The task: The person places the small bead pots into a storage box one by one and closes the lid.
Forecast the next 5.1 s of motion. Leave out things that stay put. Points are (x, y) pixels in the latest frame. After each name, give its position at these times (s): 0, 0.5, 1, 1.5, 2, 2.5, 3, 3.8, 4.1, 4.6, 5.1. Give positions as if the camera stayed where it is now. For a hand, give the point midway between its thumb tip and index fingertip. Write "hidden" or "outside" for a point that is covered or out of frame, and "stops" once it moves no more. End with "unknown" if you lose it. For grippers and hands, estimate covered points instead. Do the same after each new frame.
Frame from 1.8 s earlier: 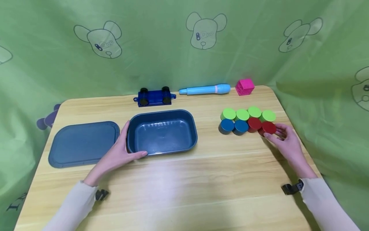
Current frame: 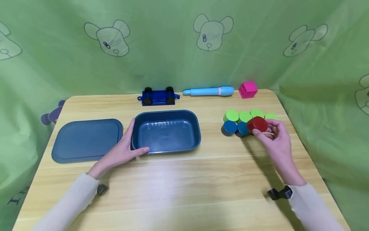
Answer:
red bead pot: (258, 125) (226, 119) (194, 115) (167, 121) (153, 126) (147, 125) stops
right hand: (267, 126) (236, 119) (203, 115) (177, 120) (162, 125) (161, 125) (163, 124) (201, 114) (217, 114) (248, 116) (266, 118)

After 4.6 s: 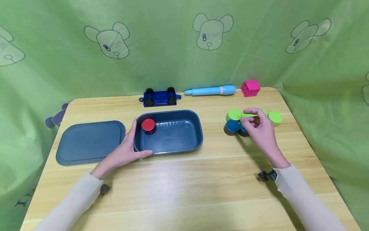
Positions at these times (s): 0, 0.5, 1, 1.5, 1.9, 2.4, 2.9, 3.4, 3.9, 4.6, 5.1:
red bead pot: (259, 126) (259, 126) (261, 126) (261, 126) (263, 127) (265, 124) (254, 119) (233, 116) (208, 115) (179, 117) (169, 122)
right hand: (251, 115) (269, 117) (271, 123) (268, 124) (271, 126) (273, 123) (261, 118) (241, 114) (217, 114) (188, 117) (178, 121)

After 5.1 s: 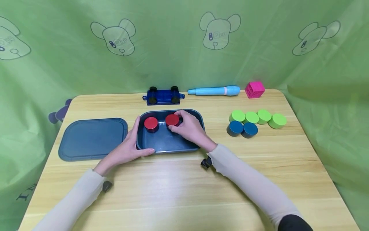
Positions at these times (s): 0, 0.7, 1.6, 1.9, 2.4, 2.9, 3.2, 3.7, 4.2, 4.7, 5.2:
blue bead pot: (250, 130) (250, 130) (250, 130) (250, 130) (250, 130) (250, 130) (250, 130) (250, 129) (250, 130) (254, 128) (230, 117)
right hand: (181, 121) (179, 122) (182, 120) (192, 118) (215, 117) (241, 120) (252, 123) (258, 128) (257, 128) (261, 124) (238, 118)

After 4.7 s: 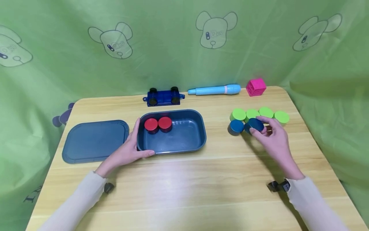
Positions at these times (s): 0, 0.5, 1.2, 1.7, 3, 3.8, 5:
blue bead pot: (254, 126) (229, 117) (193, 118) (184, 124) (178, 123) stops
right hand: (262, 123) (238, 117) (201, 119) (193, 125) (193, 120) (235, 121) (243, 127)

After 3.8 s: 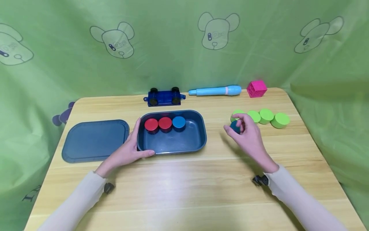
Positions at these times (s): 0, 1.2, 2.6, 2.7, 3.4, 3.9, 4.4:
blue bead pot: (235, 127) (235, 129) (200, 123) (197, 124) (192, 126) (192, 124) (191, 123)
right hand: (236, 122) (244, 128) (208, 122) (206, 123) (201, 126) stops

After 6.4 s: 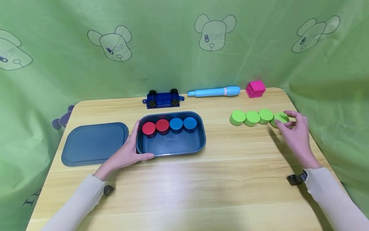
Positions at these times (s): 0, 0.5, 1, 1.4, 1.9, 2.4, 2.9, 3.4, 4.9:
lime green bead pot: (280, 119) (280, 120) (282, 121) (287, 120) (272, 117) (242, 119) (212, 123) (188, 128) (147, 142)
right hand: (287, 116) (286, 119) (286, 121) (291, 119) (278, 117) (250, 119) (220, 123) (197, 128) (162, 141)

